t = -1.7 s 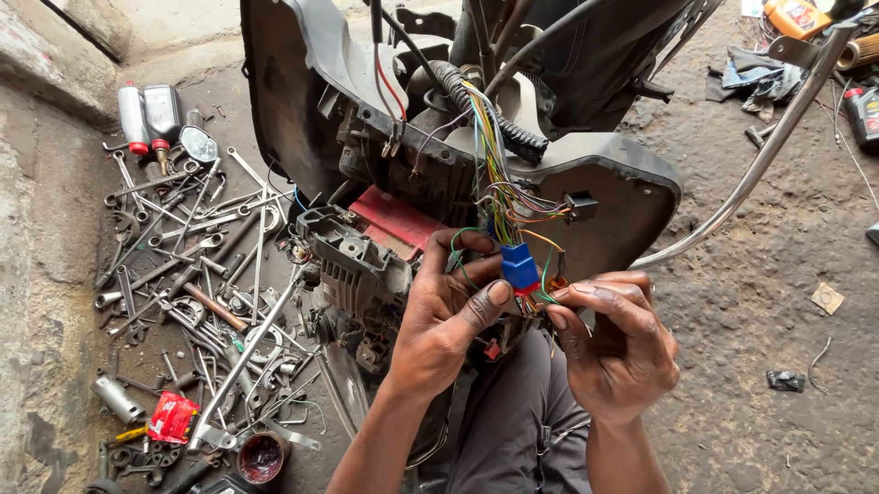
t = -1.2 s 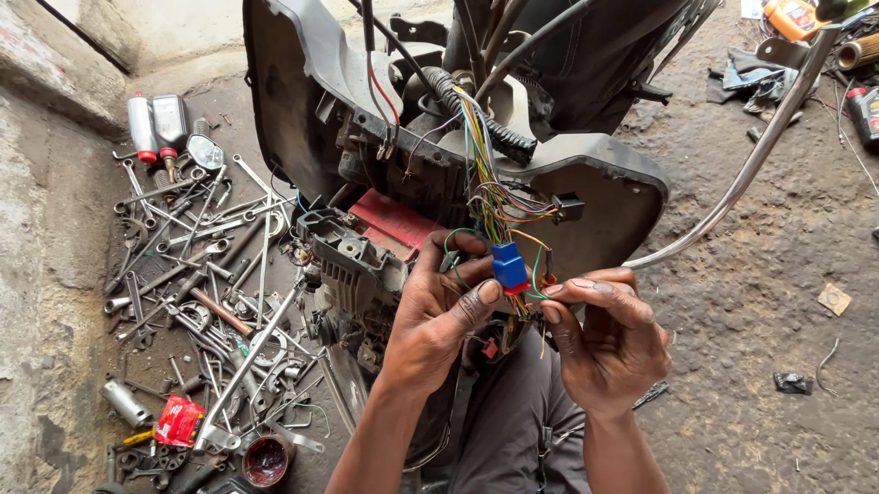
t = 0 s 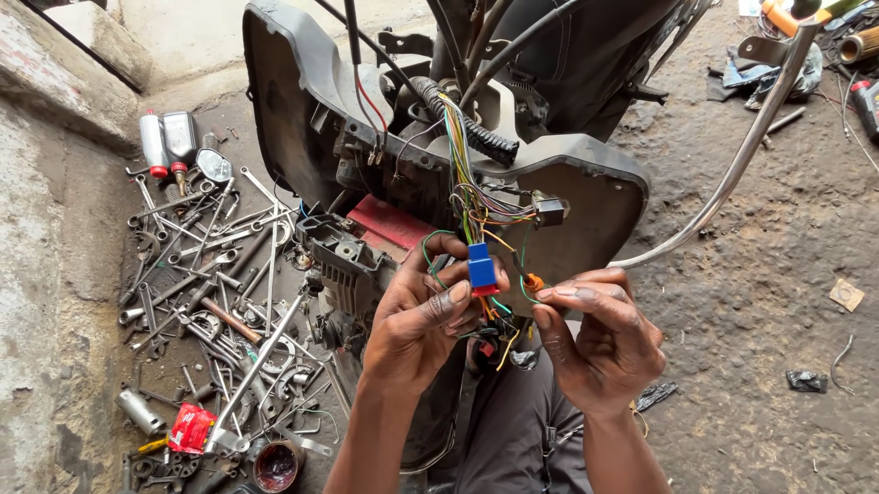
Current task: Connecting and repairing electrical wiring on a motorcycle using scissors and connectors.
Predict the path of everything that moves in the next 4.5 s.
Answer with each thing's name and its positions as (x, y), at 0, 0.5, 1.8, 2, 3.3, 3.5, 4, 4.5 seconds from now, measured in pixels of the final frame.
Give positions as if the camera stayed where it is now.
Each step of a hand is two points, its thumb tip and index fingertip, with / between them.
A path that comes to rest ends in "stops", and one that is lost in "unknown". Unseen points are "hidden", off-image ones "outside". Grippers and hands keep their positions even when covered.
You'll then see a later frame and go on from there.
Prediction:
multicolored wiring harness with blue connector: (481, 258) (480, 261) (475, 256) (475, 256) (469, 222) (469, 216) (480, 226) (477, 229)
left hand: (458, 287)/(460, 246) (463, 289)/(459, 247) (478, 288)/(457, 249) (481, 289)/(459, 249) (483, 279)/(450, 248) (486, 273)/(449, 246) (490, 282)/(455, 263) (479, 277)/(458, 248)
right hand: (535, 305)/(568, 288) (534, 302)/(553, 299) (507, 315)/(529, 299) (505, 314)/(528, 301) (504, 293)/(524, 280) (501, 289)/(519, 275) (503, 304)/(521, 289) (503, 323)/(518, 306)

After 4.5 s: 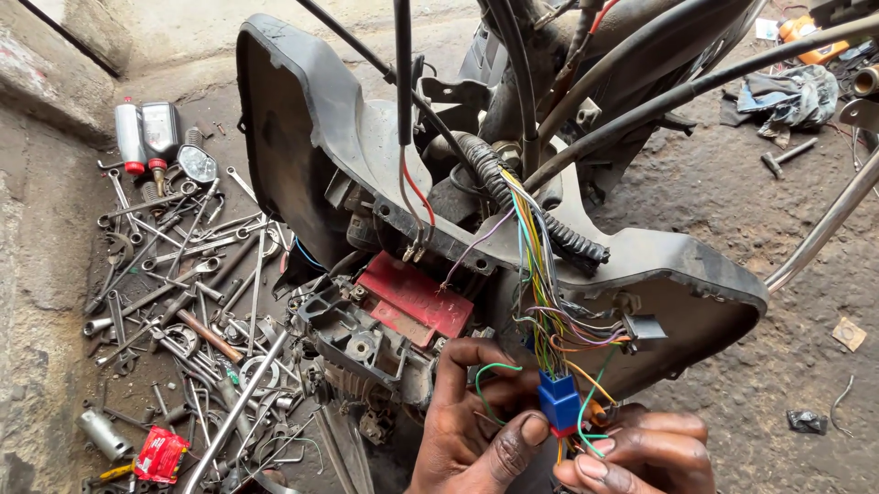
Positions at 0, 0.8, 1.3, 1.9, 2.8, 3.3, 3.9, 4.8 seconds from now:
multicolored wiring harness with blue connector: (556, 387) (554, 395) (549, 397) (540, 371) (520, 335) stops
thin wire piece with small terminals: outside outside outside outside outside outside (648, 493) hidden
left hand: (539, 420)/(503, 360) (532, 431)/(500, 367) (527, 433)/(500, 372) (526, 442)/(514, 419) outside outside outside outside
right hand: (556, 457)/(590, 462) (550, 464)/(591, 475) (535, 467)/(574, 470) outside (728, 436)/(717, 429) (637, 461)/(637, 413) outside (610, 260)/(621, 239)

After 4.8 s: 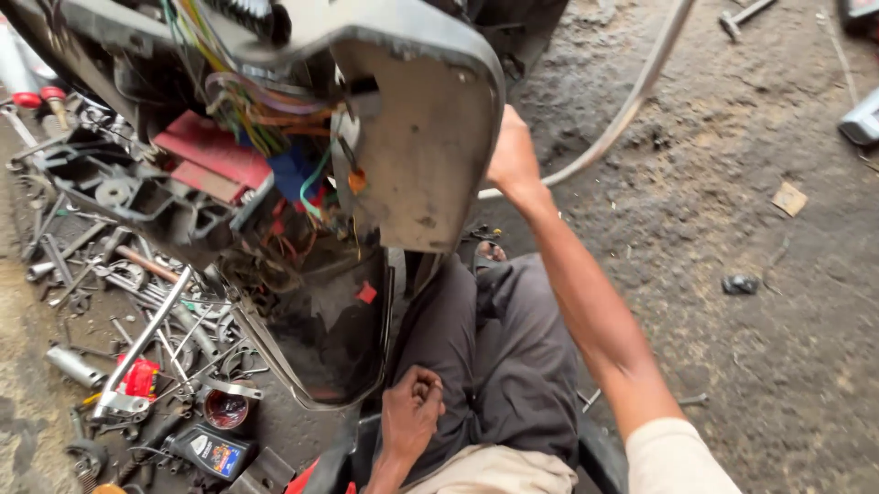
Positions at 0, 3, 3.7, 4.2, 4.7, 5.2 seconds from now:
multicolored wiring harness with blue connector: (288, 165) (288, 165) (288, 165) (288, 165) (288, 165) (173, 225)
left hand: (438, 386)/(440, 387) (407, 374)/(403, 386) (421, 403)/(421, 406) (411, 460)/(409, 457) (304, 309)/(262, 250) (295, 345)/(302, 315)
right hand: (467, 133)/(477, 112) (452, 232)/(471, 219) (466, 367)/(471, 347) (422, 379)/(429, 355) (420, 397)/(426, 372) (421, 394)/(425, 378)

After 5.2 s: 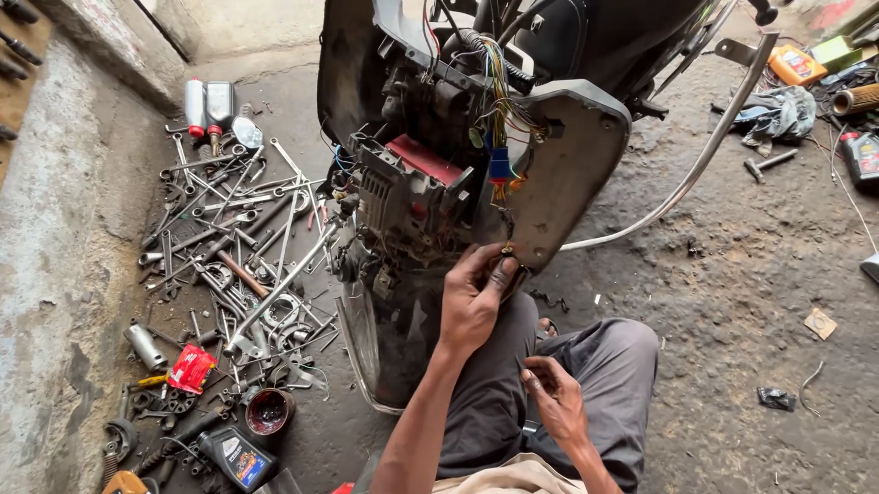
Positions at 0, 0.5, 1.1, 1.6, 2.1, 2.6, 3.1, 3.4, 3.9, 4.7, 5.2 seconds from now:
multicolored wiring harness with blue connector: (499, 159) (502, 160) (513, 155) (513, 155) (513, 155) (508, 155) (498, 160) (488, 157) (481, 159) stops
left hand: (512, 263)/(515, 247) (500, 267)/(509, 255) (503, 275)/(502, 248) (613, 392)/(621, 361) (596, 449)/(598, 422) (499, 182)/(484, 140) (490, 169)/(480, 152) (471, 161)/(472, 147) (456, 161)/(471, 151) (446, 156)/(463, 146) (453, 161)/(465, 153)
right hand: (524, 372)/(525, 363) (514, 379)/(514, 371) (515, 378)/(516, 371) (509, 377)/(509, 371) (509, 377)/(510, 372) (559, 286)/(556, 277) (543, 164)/(540, 136) (545, 154)/(547, 141) (567, 168)/(558, 142) (547, 184)/(544, 166) (550, 191)/(537, 166)

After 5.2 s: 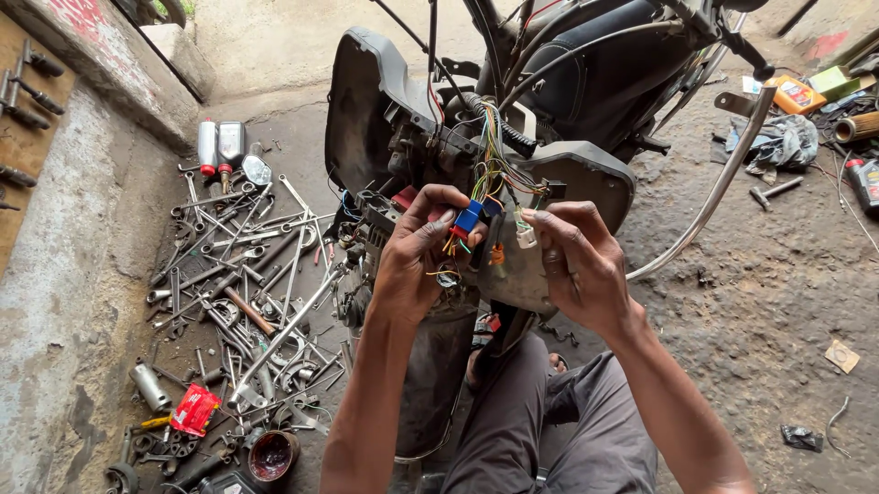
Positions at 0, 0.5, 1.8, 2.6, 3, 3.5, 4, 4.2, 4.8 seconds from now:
multicolored wiring harness with blue connector: (470, 211) (470, 211) (495, 191) (492, 185) (490, 183) (493, 181) (495, 182) (495, 187) (489, 154)
left hand: (449, 209)/(460, 201) (446, 214)/(458, 204) (492, 218)/(488, 210) (495, 217)/(485, 212) (495, 219)/(486, 212) (496, 219)/(486, 214) (496, 219)/(485, 215) (495, 218)/(485, 215) (508, 225)/(502, 197)
right hand: (543, 235)/(530, 214) (522, 240)/(516, 223) (530, 235)/(533, 225) (518, 251)/(533, 243) (517, 248)/(533, 240) (517, 248)/(528, 238) (514, 251)/(528, 242) (517, 257)/(532, 249) (557, 233)/(575, 221)

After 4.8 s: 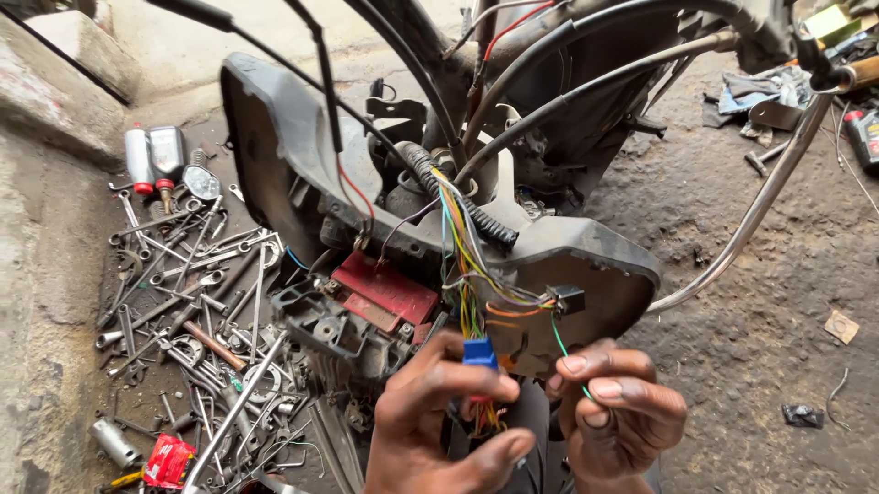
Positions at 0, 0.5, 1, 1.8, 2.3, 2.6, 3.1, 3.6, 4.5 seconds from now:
multicolored wiring harness with blue connector: (478, 343) (493, 360) (505, 399) (500, 375) (488, 369) (482, 364) (476, 370) (479, 372) (496, 386)
left hand: (518, 439)/(504, 387) (520, 462)/(522, 384) (541, 459)/(529, 391) outside/(490, 399) (527, 439)/(511, 414) (518, 450)/(496, 440) (495, 443)/(482, 421) (488, 431)/(493, 419) (525, 490)/(481, 454)
right hand: (590, 409)/(613, 384) (536, 425)/(554, 406) (537, 432)/(557, 419) (537, 420)/(560, 412) (518, 424)/(535, 413) (517, 415)/(531, 406) (502, 431)/(514, 412) (504, 423)/(514, 410) (525, 408)/(534, 400)

